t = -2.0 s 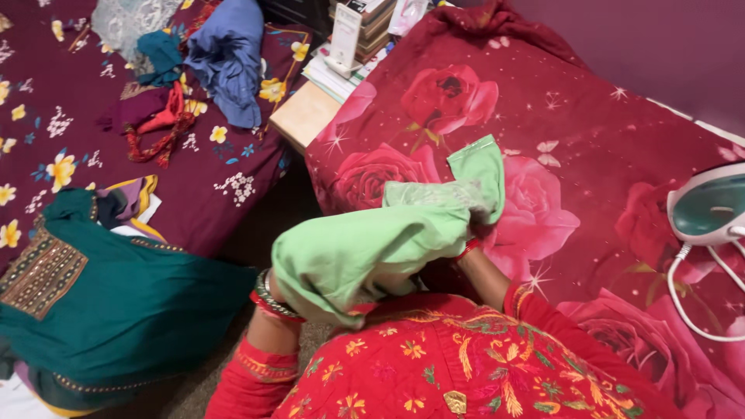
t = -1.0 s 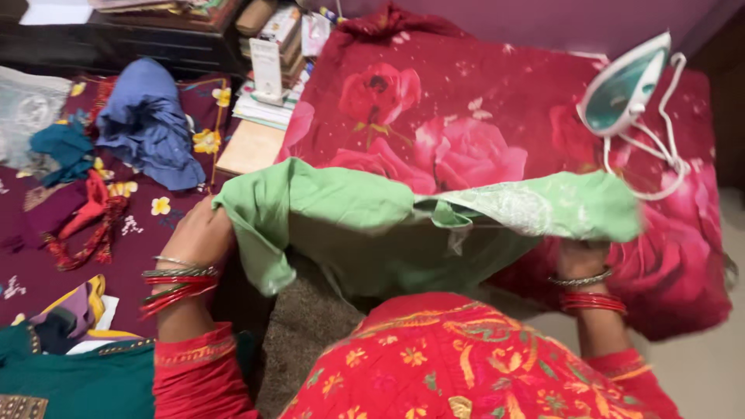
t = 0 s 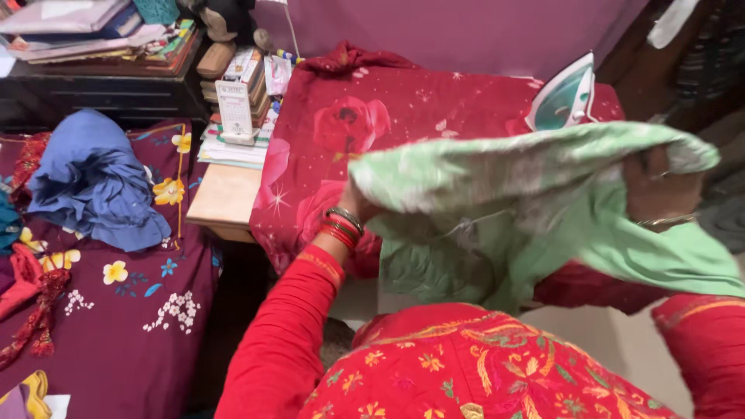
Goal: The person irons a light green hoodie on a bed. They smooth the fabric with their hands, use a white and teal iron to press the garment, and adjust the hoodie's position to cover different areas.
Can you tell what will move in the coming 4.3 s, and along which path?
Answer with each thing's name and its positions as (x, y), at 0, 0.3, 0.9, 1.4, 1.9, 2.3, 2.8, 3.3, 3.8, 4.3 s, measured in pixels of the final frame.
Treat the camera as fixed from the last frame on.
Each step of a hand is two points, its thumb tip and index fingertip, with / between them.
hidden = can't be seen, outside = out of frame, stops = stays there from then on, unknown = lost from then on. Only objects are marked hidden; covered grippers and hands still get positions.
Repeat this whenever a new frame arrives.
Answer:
light green hoodie: (524, 204) (499, 136) (431, 179) (442, 172) (449, 194) (447, 189) (437, 177) (445, 176) (434, 176) (455, 172)
left hand: (398, 185)/(406, 161) (380, 66)/(382, 43) (373, 168)/(364, 145) (373, 239)/(361, 235) (369, 260)/(368, 262) (359, 260)/(347, 254) (384, 202)/(383, 198) (396, 149)/(390, 136) (443, 145)/(446, 138) unknown
right hand: (607, 72)/(621, 50) (555, 12)/outside (476, 174)/(477, 167) (553, 239)/(569, 236) (578, 247)/(580, 252) (576, 262)/(588, 256) (516, 230)/(520, 231) (511, 194)/(522, 193) (545, 259)/(548, 265) (519, 248)/(532, 237)

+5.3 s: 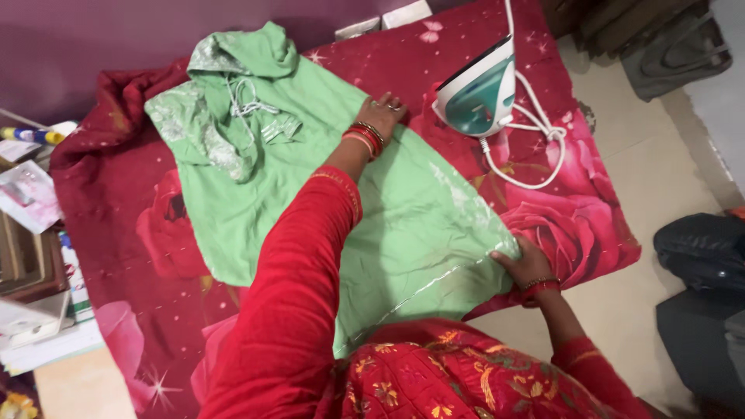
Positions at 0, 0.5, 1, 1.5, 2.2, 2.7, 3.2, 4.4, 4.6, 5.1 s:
light green hoodie: (332, 169) (352, 188) (330, 179) (329, 180) (340, 171) (333, 171) (331, 178) (323, 202) (319, 188) (283, 199)
left hand: (388, 122)/(405, 104) (363, 79)/(365, 70) (452, 204)/(464, 200) (456, 230)/(470, 218) (401, 125)/(402, 118) (413, 131)/(419, 109) (432, 190)/(420, 145) (293, 331)/(293, 333) (302, 351)/(302, 345) (161, 272)/(173, 262)
right hand: (498, 252)/(510, 238) (513, 258)/(525, 246) (482, 251)/(495, 229) (484, 247)/(491, 242) (506, 255)/(516, 255) (502, 244)/(513, 238) (511, 249)/(522, 255) (383, 252)/(382, 216) (393, 233)/(403, 190) (318, 122)/(321, 99)

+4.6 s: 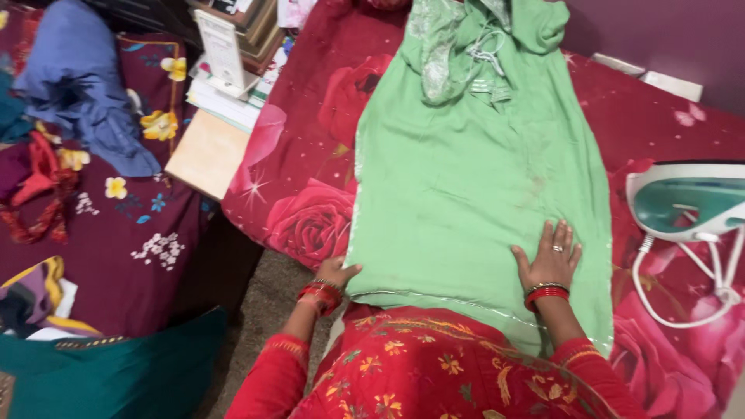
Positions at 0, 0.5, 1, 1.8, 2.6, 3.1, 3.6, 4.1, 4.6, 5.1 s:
light green hoodie: (480, 163) (446, 152) (460, 145) (447, 155) (456, 160) (450, 164) (453, 170) (468, 176) (455, 170) (479, 157)
white and teal iron: (689, 200) (689, 200) (689, 200) (689, 200) (689, 200) (689, 200) (689, 200) (689, 200) (661, 171) (621, 272)
left hand: (359, 267)/(359, 263) (319, 125)/(328, 127) (351, 68)/(351, 71) (344, 256)/(344, 255) (345, 253)/(341, 258) (350, 286)/(330, 273) (362, 289)/(350, 292) (350, 293)/(330, 291) (362, 296)/(360, 296) (339, 268)/(332, 264)
right hand: (511, 245)/(550, 219) (531, 113)/(549, 98) (576, 60)/(585, 53) (585, 289)/(614, 277) (586, 288)/(592, 289) (574, 317)/(587, 314) (518, 337)/(528, 312) (600, 284)/(630, 275) (626, 213)/(647, 196) (633, 272)/(649, 273)

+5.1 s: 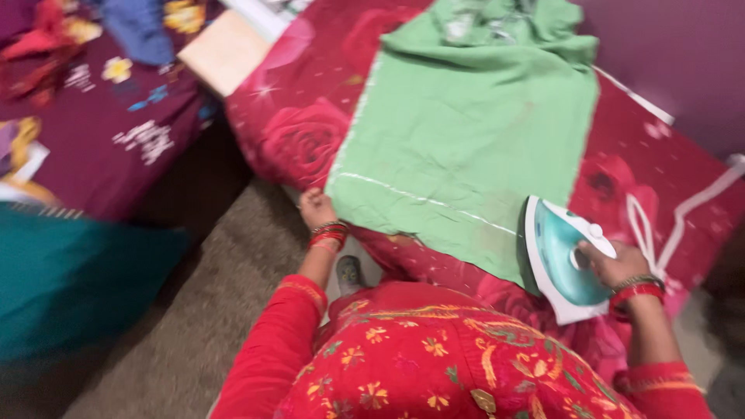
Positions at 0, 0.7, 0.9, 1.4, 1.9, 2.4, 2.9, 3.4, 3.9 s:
light green hoodie: (477, 122) (454, 104) (461, 96) (459, 86) (466, 100) (459, 103) (453, 98) stops
white and teal iron: (570, 258) (623, 231) (623, 231) (623, 231) (623, 231) (623, 231) (613, 232) (577, 220) (432, 214)
left hand: (323, 195)/(317, 190) (354, 80)/(340, 72) (368, 65)/(353, 61) (352, 79)/(333, 65) (350, 178)/(345, 186) (340, 169)/(333, 179) (325, 158)/(317, 162) (316, 172)/(311, 171) (317, 168)/(293, 140)
right hand: (583, 242)/(595, 251) (534, 142)/(574, 136) (541, 134)/(559, 134) (525, 156)/(559, 138) (540, 224)/(532, 232) (544, 226)/(542, 239) (618, 213)/(658, 213) (567, 200)/(582, 208) (416, 199)/(435, 195)

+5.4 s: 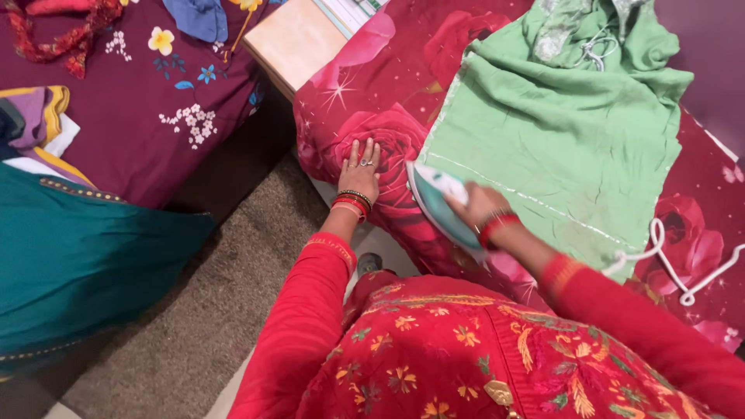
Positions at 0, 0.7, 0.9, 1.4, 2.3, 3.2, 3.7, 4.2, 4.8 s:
white and teal iron: (448, 207) (463, 188) (452, 125) (499, 238) (496, 228) (535, 194) (539, 279) (595, 183) (607, 219)
left hand: (377, 176)/(376, 143) (376, 176)/(375, 140) (376, 175)/(375, 140) (383, 176)/(381, 138) (472, 160)/(469, 123) (475, 165)/(475, 128) (477, 169)/(477, 132) stops
right hand: (448, 198)/(468, 195) (466, 169)/(476, 178) (449, 102)/(464, 106) (502, 221)/(517, 222) (514, 204)/(530, 210) (560, 169)/(578, 177) (565, 255)/(582, 261) (617, 163)/(638, 166) (633, 199)/(657, 208)

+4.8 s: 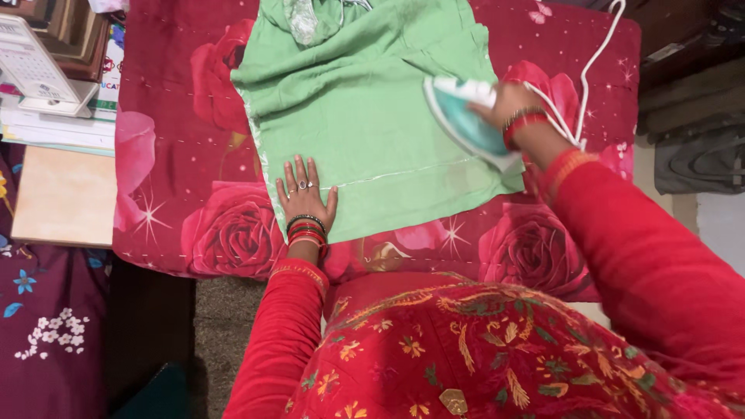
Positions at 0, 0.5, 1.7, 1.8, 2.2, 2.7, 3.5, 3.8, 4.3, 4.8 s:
white and teal iron: (471, 119) (483, 216) (510, 108) (514, 106) (465, 209) (514, 133) (530, 124) (466, 206) (487, 101) (453, 175)
right hand: (469, 112)/(492, 101) (482, 230)/(492, 208) (505, 89)/(529, 94) (510, 88)/(530, 92) (466, 201)/(488, 195) (510, 116)/(531, 122) (525, 106)/(550, 112) (468, 199)/(489, 193) (481, 80)/(507, 83) (452, 167)/(474, 161)

